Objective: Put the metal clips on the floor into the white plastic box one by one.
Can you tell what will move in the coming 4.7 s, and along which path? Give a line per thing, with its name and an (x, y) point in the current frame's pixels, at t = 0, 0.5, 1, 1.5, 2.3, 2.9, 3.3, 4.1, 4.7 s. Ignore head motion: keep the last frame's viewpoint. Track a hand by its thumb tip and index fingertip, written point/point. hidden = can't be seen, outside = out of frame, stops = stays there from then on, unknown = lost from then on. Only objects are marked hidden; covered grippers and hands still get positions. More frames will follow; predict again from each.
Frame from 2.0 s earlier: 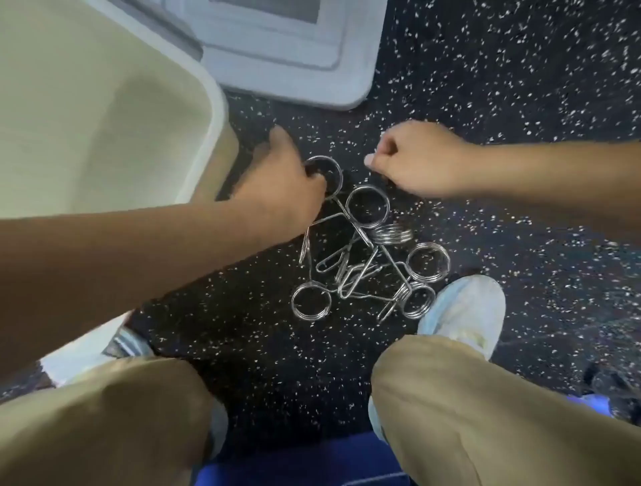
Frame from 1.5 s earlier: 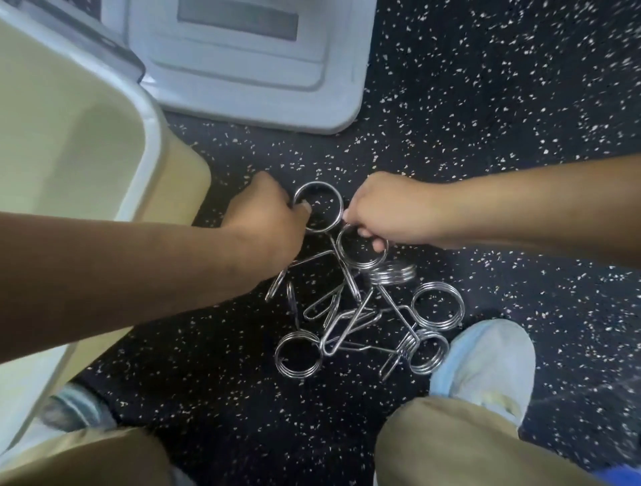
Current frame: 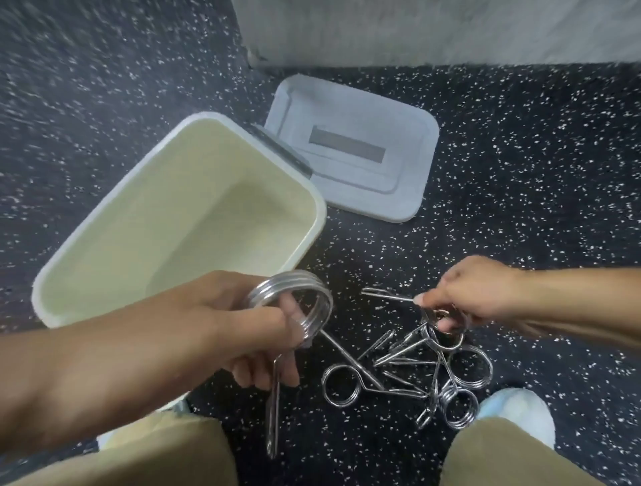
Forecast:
metal spring clip: (307, 298) (230, 281) (135, 259) (182, 252) (194, 277) stops
metal spring clip: (433, 327) (400, 329) (360, 331) (307, 328) (242, 256) (214, 214) (232, 232) stops
right hand: (416, 303)/(441, 309) (363, 312)/(383, 343) (359, 355)/(348, 338) (297, 357)/(299, 323) (222, 272)/(246, 267) (200, 222)/(210, 230) (231, 236)/(232, 239) (210, 216)/(215, 212) (396, 312)/(397, 317)

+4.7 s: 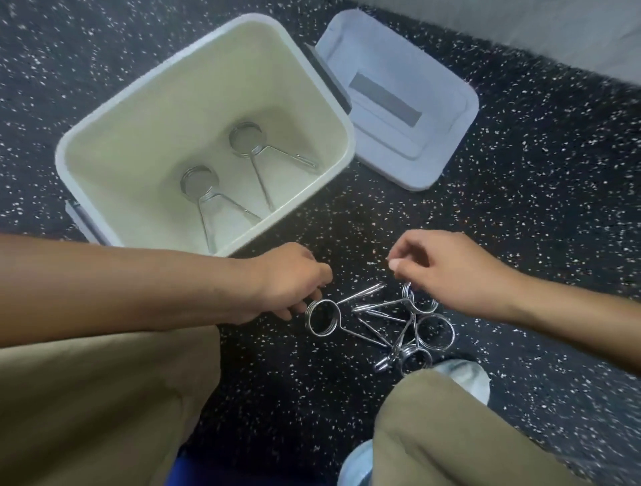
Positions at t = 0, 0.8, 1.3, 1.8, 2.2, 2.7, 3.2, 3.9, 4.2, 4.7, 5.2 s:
metal spring clip: (335, 316) (329, 310) (308, 301) (288, 264) (247, 210) (194, 148) (213, 189) (210, 190) stops
metal spring clip: (415, 302) (411, 301) (406, 280) (396, 244) (378, 205) (360, 206) (342, 208) (261, 120) (221, 102) (240, 131) (242, 135)
left hand: (331, 273)/(326, 285) (335, 284)/(329, 305) (329, 285)/(317, 309) (315, 277)/(284, 294) (230, 253)/(226, 234) (168, 159)/(160, 159) (163, 177)/(170, 193) (168, 181)/(174, 199) (176, 190)/(154, 183) (183, 212)/(151, 194) (184, 214)/(155, 195)
right hand: (390, 261)/(390, 267) (414, 301)/(425, 311) (400, 283)/(414, 291) (401, 248)/(402, 256) (392, 196)/(380, 211) (369, 195)/(366, 212) (347, 197)/(344, 210) (266, 119)/(266, 124) (231, 97)/(225, 99) (254, 118)/(232, 116) (258, 118)/(231, 118)

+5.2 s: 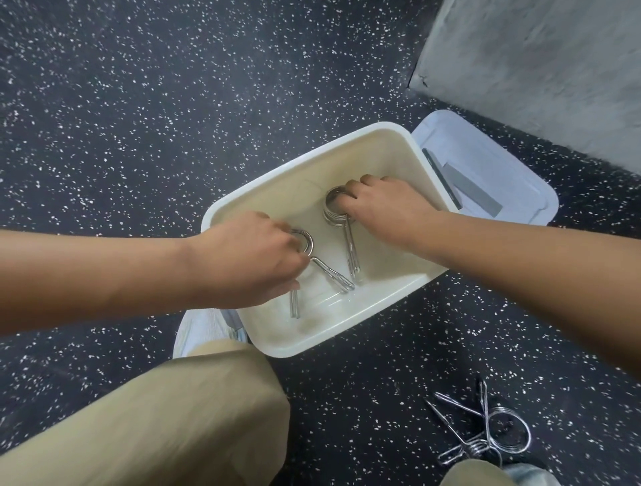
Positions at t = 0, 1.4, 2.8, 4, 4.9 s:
metal spring clip: (476, 446) (476, 446) (476, 446) (457, 273) (278, 240)
metal spring clip: (496, 425) (496, 425) (511, 392) (525, 326) (448, 305)
left hand: (294, 283)/(276, 264) (502, 364)/(469, 343) (468, 377)/(438, 353) (457, 280)/(480, 291) (270, 213)/(277, 231)
right hand: (362, 198)/(334, 193) (512, 378)/(508, 370) (499, 381)/(501, 388) (541, 296)/(513, 305) (470, 286)/(440, 292)

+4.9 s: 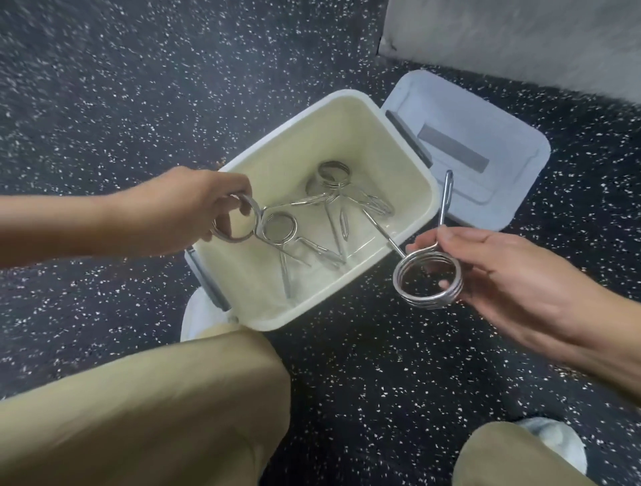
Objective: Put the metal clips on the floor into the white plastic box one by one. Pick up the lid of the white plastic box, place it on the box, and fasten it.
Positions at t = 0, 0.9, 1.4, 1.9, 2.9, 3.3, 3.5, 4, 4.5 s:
metal spring clip: (250, 220) (279, 229) (300, 219) (300, 219) (300, 219) hidden hidden hidden hidden
metal spring clip: (422, 261) (359, 207) (341, 200) (336, 187) (340, 177) stops
white plastic lid with gray handle: (455, 149) (455, 149) (455, 149) (455, 149) (455, 149) (455, 149) (455, 149) (475, 151) (523, 120)
left hand: (239, 195)/(250, 212) (245, 211)/(275, 203) (236, 214)/(270, 200) (260, 215)/(273, 199) (292, 211)/(277, 212) (337, 211)/(316, 216) (351, 215)/(332, 217) (348, 200)/(332, 201) (332, 182)/(314, 192)
right hand: (438, 238)/(412, 249) (375, 215)/(362, 207) (345, 184)/(359, 214) (339, 183)/(345, 194) (380, 117)/(386, 160) (457, 141)/(465, 137) (457, 148)/(474, 130) (485, 157)/(499, 135) (532, 133)/(563, 112)

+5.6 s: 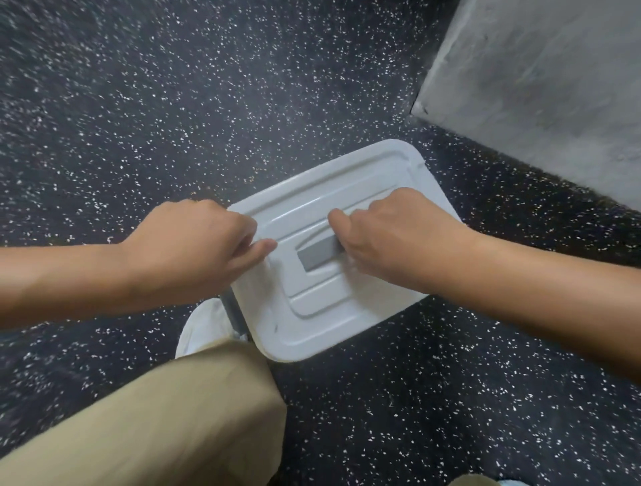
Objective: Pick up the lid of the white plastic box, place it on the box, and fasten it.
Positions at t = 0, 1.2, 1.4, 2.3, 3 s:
left hand: (275, 238)/(222, 249) (263, 288)/(240, 324) (278, 302)/(241, 348) (375, 317)/(384, 247) (379, 316)/(385, 250)
right hand: (396, 241)/(376, 237) (403, 216)/(411, 224) (408, 211)/(414, 220) (419, 208)/(433, 209) (425, 209)/(442, 223)

